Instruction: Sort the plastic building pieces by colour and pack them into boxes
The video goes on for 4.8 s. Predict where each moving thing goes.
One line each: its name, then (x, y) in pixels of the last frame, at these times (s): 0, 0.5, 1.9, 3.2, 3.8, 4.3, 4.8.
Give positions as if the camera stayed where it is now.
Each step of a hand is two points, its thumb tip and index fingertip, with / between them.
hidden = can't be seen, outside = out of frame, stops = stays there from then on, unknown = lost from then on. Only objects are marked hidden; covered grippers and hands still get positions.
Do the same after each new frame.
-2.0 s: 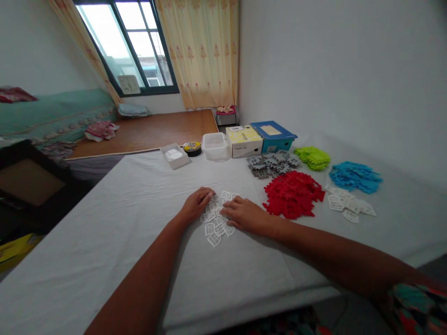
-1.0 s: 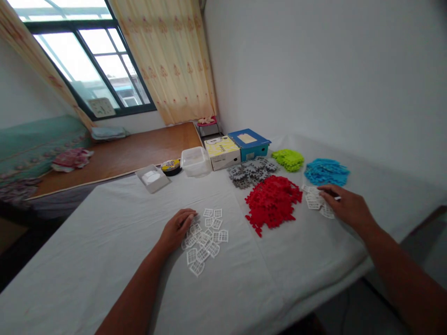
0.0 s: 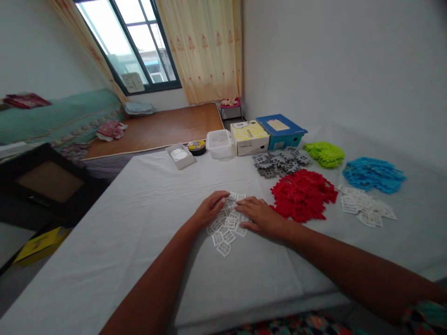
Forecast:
left hand: (225, 200)/(230, 196) (220, 195)/(224, 194) (241, 236)/(248, 215) (222, 184)/(227, 185) stops
right hand: (241, 226)/(234, 209) (248, 221)/(244, 213) (360, 188)/(356, 178) (259, 195)/(251, 190) (330, 179)/(325, 176) (230, 201)/(222, 197) (237, 199)/(234, 197)

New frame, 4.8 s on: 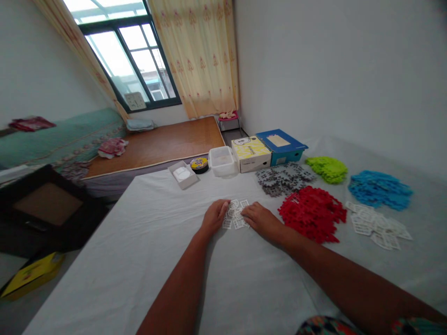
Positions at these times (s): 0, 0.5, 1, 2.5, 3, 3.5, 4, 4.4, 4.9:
white plastic window piece: hidden hidden hidden (249, 204) (249, 204) (249, 204) (247, 209) (291, 201) (364, 208)
right hand: (244, 221)/(242, 218) (248, 223)/(242, 219) (353, 200)/(351, 197) (248, 234)/(247, 235) (354, 205)/(349, 204) (258, 208)/(248, 202) (252, 216)/(247, 214) (295, 200)/(287, 196) (367, 205)/(364, 204)

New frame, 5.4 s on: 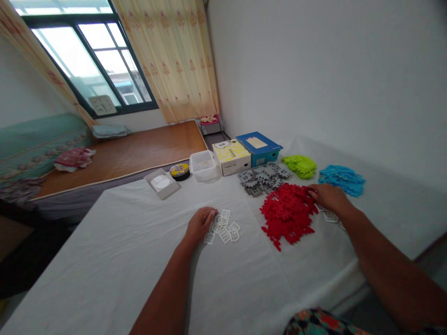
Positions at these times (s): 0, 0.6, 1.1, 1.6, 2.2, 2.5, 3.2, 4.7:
white plastic window piece: (234, 227) (234, 227) (234, 226) (234, 225) (330, 200) hidden hidden hidden
right hand: (310, 191)/(308, 189) (268, 206)/(261, 201) (233, 245)/(228, 242) (239, 230)/(232, 227) (334, 200)/(329, 198) (342, 193)/(335, 191) (229, 244)/(221, 230) (329, 198)/(327, 197)

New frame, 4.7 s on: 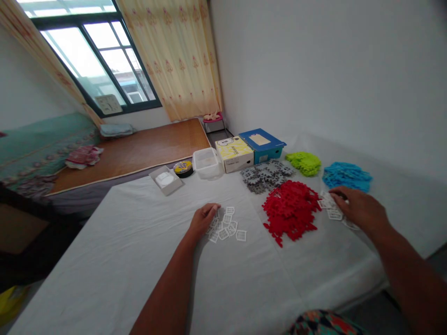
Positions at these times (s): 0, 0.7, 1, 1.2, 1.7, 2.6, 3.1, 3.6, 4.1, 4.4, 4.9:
white plastic window piece: hidden hidden hidden hidden (233, 230) (234, 235) (285, 202) (348, 200) (327, 198) (324, 199) hidden
left hand: (217, 207)/(221, 208) (209, 201)/(213, 198) (213, 202)/(217, 201) (213, 202)/(218, 202) (214, 203)/(218, 202) stops
right hand: (333, 195)/(331, 194) (233, 246)/(223, 228) (233, 237)/(228, 233) (236, 237)/(229, 234) (240, 237)/(231, 234) (239, 240)/(234, 238) (286, 203)/(288, 203) (348, 195)/(347, 197) (329, 199)/(326, 195) (324, 201)/(323, 195) (235, 246)/(229, 227)

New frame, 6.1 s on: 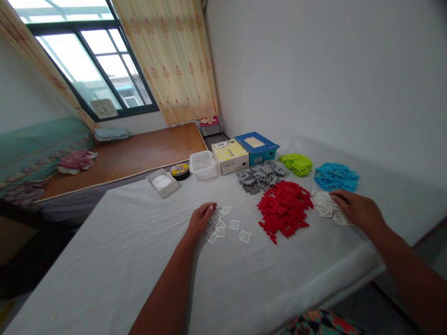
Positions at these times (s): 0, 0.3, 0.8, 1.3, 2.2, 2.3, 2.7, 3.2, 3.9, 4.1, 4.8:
white plastic window piece: (234, 224) (234, 224) (230, 228) (231, 231) (324, 197) (326, 198) hidden hidden hidden hidden hidden
right hand: (331, 196)/(329, 196) (302, 198)/(297, 195) (238, 239)/(232, 235) (237, 240)/(234, 238) (325, 197)/(323, 193) (331, 198)/(329, 196) (274, 208)/(269, 205) (222, 247)/(214, 238) (232, 233)/(226, 232) (247, 216)/(241, 214) (326, 194)/(326, 193)

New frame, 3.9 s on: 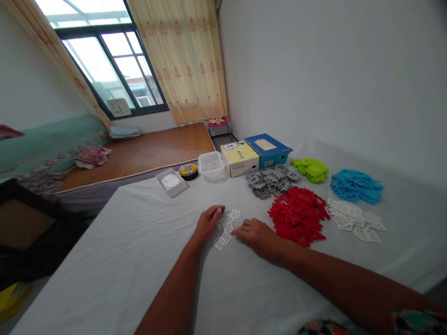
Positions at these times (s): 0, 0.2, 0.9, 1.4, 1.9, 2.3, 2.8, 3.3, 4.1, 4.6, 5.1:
white plastic window piece: (235, 214) (235, 214) (235, 214) (235, 214) (236, 224) (239, 226) (313, 197) (334, 202) hidden hidden hidden
white plastic window piece: hidden hidden hidden hidden hidden hidden (239, 224) (239, 224) (233, 230) (236, 231) (317, 202)
right hand: (242, 239)/(235, 237) (258, 222)/(251, 220) (346, 204)/(345, 203) (253, 227)/(247, 219) (238, 241)/(234, 236) (242, 231)/(239, 229) (317, 196)/(313, 193) (333, 198)/(330, 196) (235, 242)/(230, 240) (241, 237)/(234, 233) (316, 200)/(312, 196)

